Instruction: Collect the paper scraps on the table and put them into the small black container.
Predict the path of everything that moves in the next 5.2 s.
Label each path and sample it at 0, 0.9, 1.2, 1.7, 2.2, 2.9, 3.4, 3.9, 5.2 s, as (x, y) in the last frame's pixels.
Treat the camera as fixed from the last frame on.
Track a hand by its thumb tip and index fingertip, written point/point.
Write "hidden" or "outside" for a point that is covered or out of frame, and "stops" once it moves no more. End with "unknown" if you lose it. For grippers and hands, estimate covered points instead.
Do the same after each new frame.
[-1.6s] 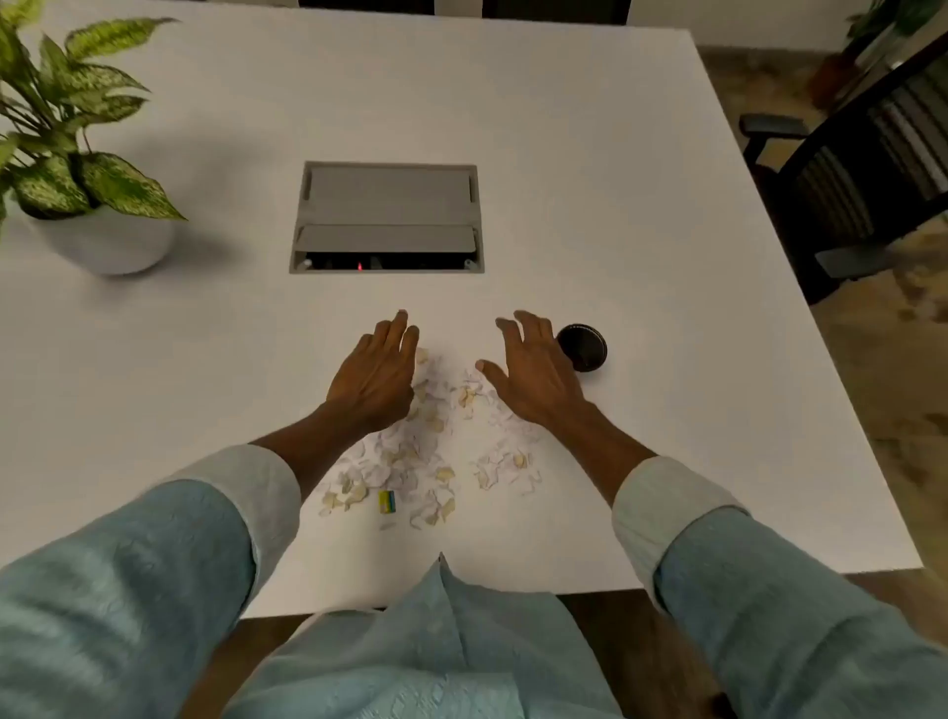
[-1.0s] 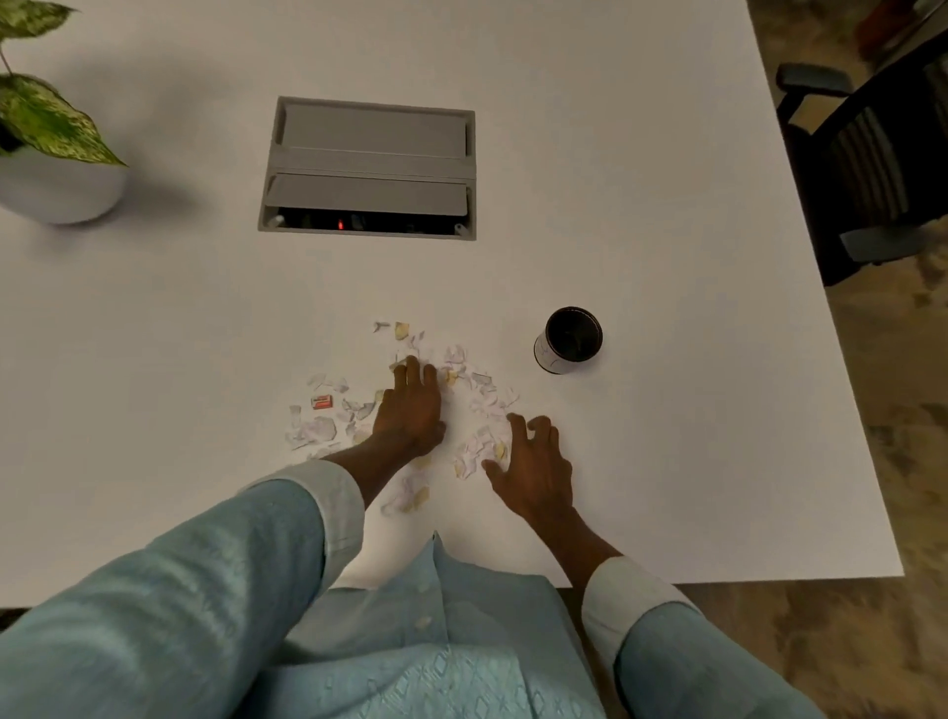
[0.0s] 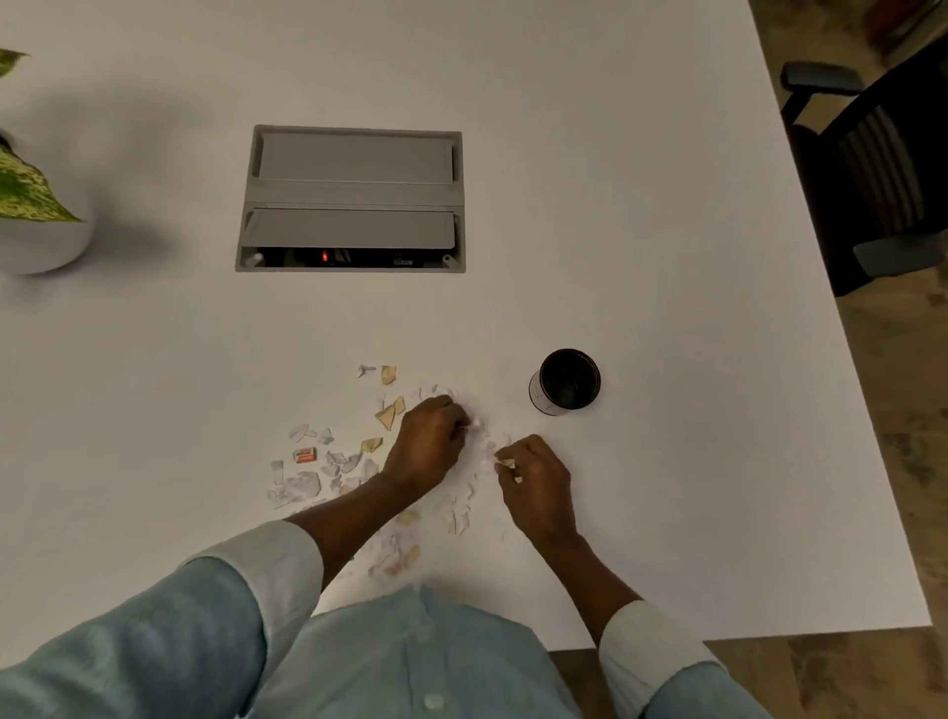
white and tan paper scraps: (477, 437) (569, 381) (438, 493) (468, 453) (471, 454) (577, 384) (438, 497) (459, 472) (557, 386)
left hand: (457, 427)/(462, 429) (560, 380)/(566, 359) (482, 411)/(484, 384) (452, 485)/(451, 405) (450, 462)/(453, 459) (552, 380)/(552, 378) (499, 381)/(504, 372) (449, 514)/(444, 419) (527, 388)/(532, 384)
right hand: (502, 465)/(501, 456) (585, 391)/(593, 375) (549, 429)/(551, 413) (490, 478)/(496, 419) (495, 460)/(489, 450) (583, 392)/(588, 383) (573, 408)/(571, 389) (469, 495)/(492, 423) (572, 400)/(575, 396)

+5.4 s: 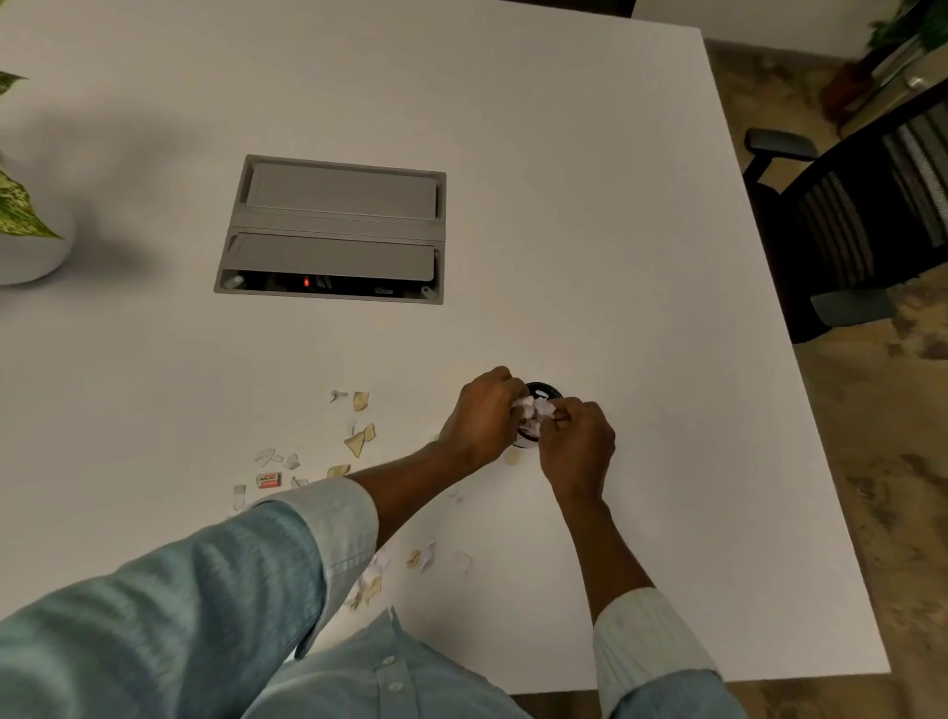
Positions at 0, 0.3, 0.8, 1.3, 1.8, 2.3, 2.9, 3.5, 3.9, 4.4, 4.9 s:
white and tan paper scraps: (533, 412) (532, 413) (305, 502) (447, 475) (436, 479) (463, 444) (536, 412) (295, 508) stops
left hand: (516, 406)/(521, 398) (504, 412)/(513, 383) (422, 498)/(424, 425) (428, 485)/(437, 471) (415, 481)/(424, 483) (462, 438)/(457, 437) (518, 397)/(526, 401) (434, 515)/(428, 434) (424, 518)/(426, 435) stops
right hand: (550, 420)/(553, 410) (549, 431)/(549, 413) (497, 496)/(510, 463) (459, 509)/(475, 464) (465, 489)/(453, 480) (486, 477)/(481, 466) (566, 406)/(554, 402) (482, 430)/(471, 400) (479, 410)/(482, 378) (464, 422)/(456, 425) (518, 398)/(510, 392)

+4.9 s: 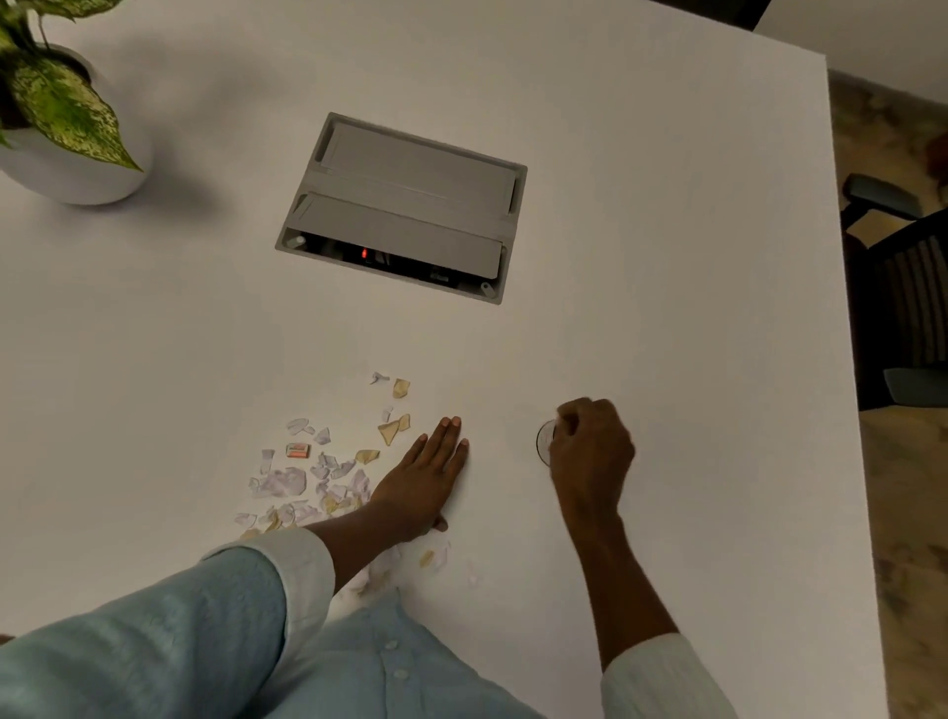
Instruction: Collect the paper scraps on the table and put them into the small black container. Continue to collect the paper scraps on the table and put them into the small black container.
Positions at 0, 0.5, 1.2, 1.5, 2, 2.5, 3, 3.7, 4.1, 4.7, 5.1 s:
white and tan paper scraps: (318, 482) (318, 482) (318, 482) (394, 527) (419, 526) (562, 448) (590, 431) (311, 489) stops
left hand: (444, 515)/(461, 434) (415, 491)/(414, 465) (376, 597)/(389, 525) (380, 564)/(386, 546) (398, 552)/(402, 553) (553, 459)/(547, 456) (586, 437)/(588, 430) (462, 513)/(454, 450) (441, 543)/(454, 450) stops
right hand: (570, 425)/(563, 418) (547, 459)/(540, 452) (421, 580)/(452, 538) (405, 571)/(412, 549) (455, 550)/(462, 549) (571, 464)/(587, 461) (603, 442)/(610, 434) (600, 498)/(601, 483) (543, 518)/(562, 491) (501, 490)/(511, 432) (506, 498)/(505, 468)

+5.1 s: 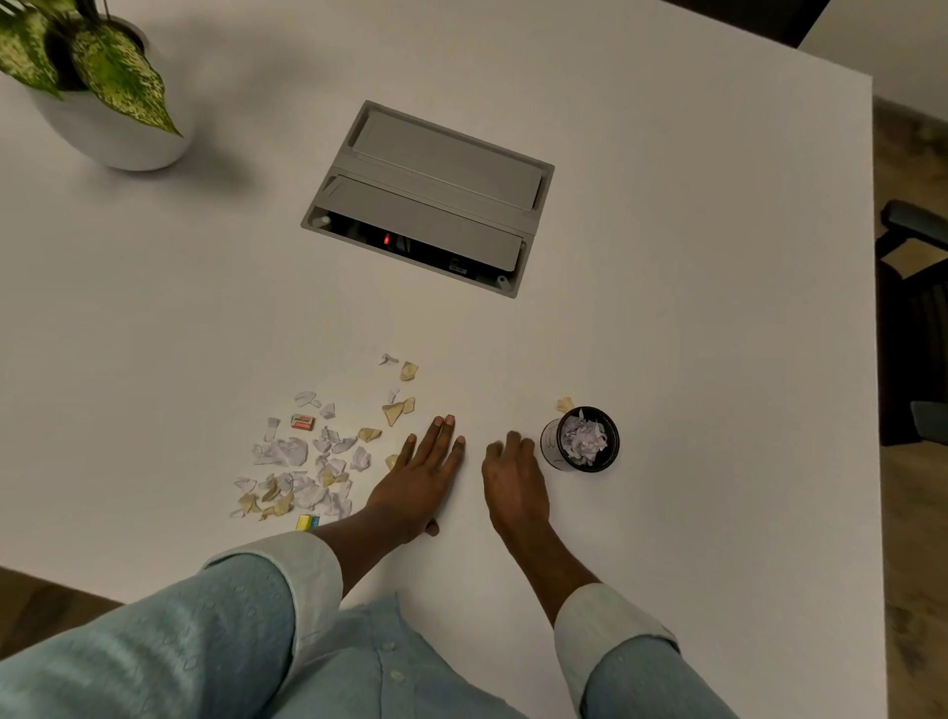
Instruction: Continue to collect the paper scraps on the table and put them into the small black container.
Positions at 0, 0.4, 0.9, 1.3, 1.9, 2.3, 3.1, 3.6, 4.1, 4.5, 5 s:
white and tan paper scraps: (314, 461) (314, 461) (314, 461) (314, 461) (314, 461) (314, 461) (314, 461) (314, 461) (314, 461) (382, 420) (434, 443)
left hand: (434, 521)/(457, 434) (434, 521)/(457, 432) (434, 522)/(458, 432) (432, 520)/(456, 432) (431, 519)/(455, 431) (430, 518)/(456, 430) (429, 518)/(455, 431) (394, 497)/(367, 427) (368, 470)/(372, 430) (354, 449)/(361, 451) (405, 448)/(410, 439)
right hand: (503, 489)/(505, 459) (503, 517)/(498, 501) (592, 438)/(589, 419) (587, 391)/(584, 375) (556, 415)/(567, 380) (566, 391)/(562, 373) (600, 414)/(595, 414) (434, 418)/(440, 377) (394, 420)/(387, 343) (393, 408)/(389, 400) (452, 441)/(448, 431)

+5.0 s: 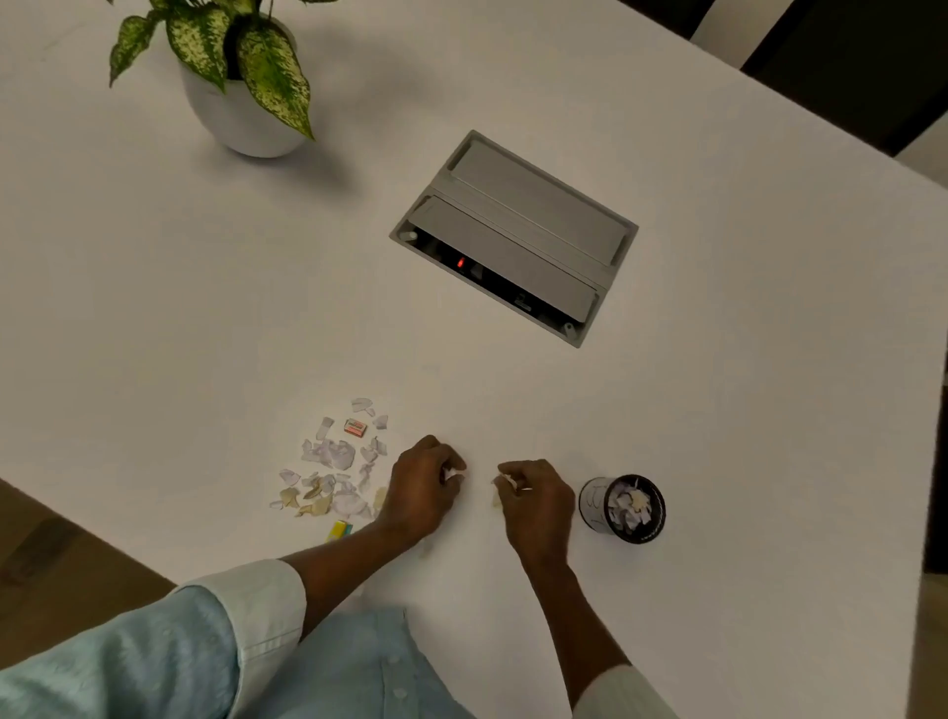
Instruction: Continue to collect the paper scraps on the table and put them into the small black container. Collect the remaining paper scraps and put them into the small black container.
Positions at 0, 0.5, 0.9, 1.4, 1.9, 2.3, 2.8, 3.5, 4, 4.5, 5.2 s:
white and tan paper scraps: (474, 474) (650, 512) (347, 473) (347, 473) (347, 473) (347, 473) (355, 498) (424, 523) (617, 531) (660, 521) (357, 463)
yellow, green and blue striped scrap: (341, 531) (341, 531) (341, 531) (341, 531) (341, 531) (340, 531) (339, 532) (402, 517) (601, 524) (652, 510) (647, 492)
left hand: (453, 477)/(460, 470) (645, 510)/(645, 499) (618, 499)/(613, 494) (464, 591)/(502, 507) (457, 567)/(483, 513) (381, 579)/(356, 490) (341, 557)/(326, 484) (382, 515)/(386, 511) (583, 520)/(582, 516) (638, 519)/(639, 493) (470, 568)/(501, 487)
right hand: (501, 481)/(500, 471) (663, 522)/(674, 510) (674, 539)/(676, 514) (592, 520)/(623, 496) (603, 534)/(620, 506) (438, 560)/(487, 500) (367, 556)/(406, 482) (451, 539)/(449, 520) (614, 530)/(624, 533) (657, 531)/(673, 512) (617, 546)/(641, 501)

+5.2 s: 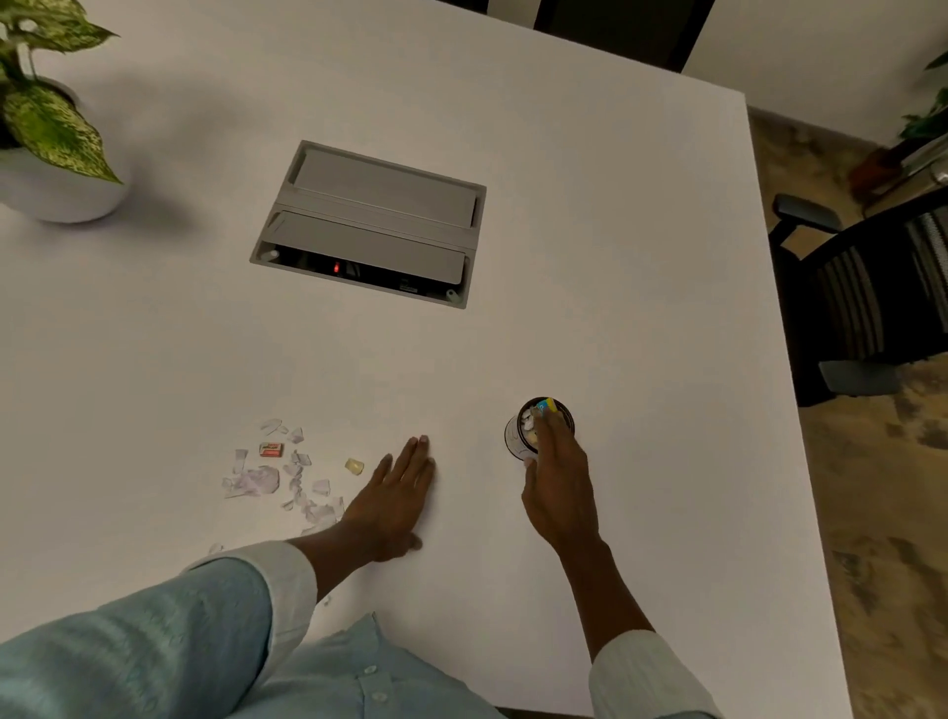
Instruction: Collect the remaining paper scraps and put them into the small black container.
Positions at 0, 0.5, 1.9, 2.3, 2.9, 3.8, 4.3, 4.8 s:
white and tan paper scraps: (281, 474) (281, 474) (281, 474) (287, 494) (295, 496) (553, 423) (546, 429) (288, 477)
left hand: (423, 535)/(428, 453) (403, 526)/(428, 451) (244, 538)/(217, 465) (248, 510)/(249, 510) (273, 516)/(275, 511) (539, 426)/(536, 414) (509, 441)/(505, 419) (415, 525)/(433, 459)
right hand: (535, 461)/(542, 415) (517, 447)/(531, 430) (313, 564)/(330, 489) unknown

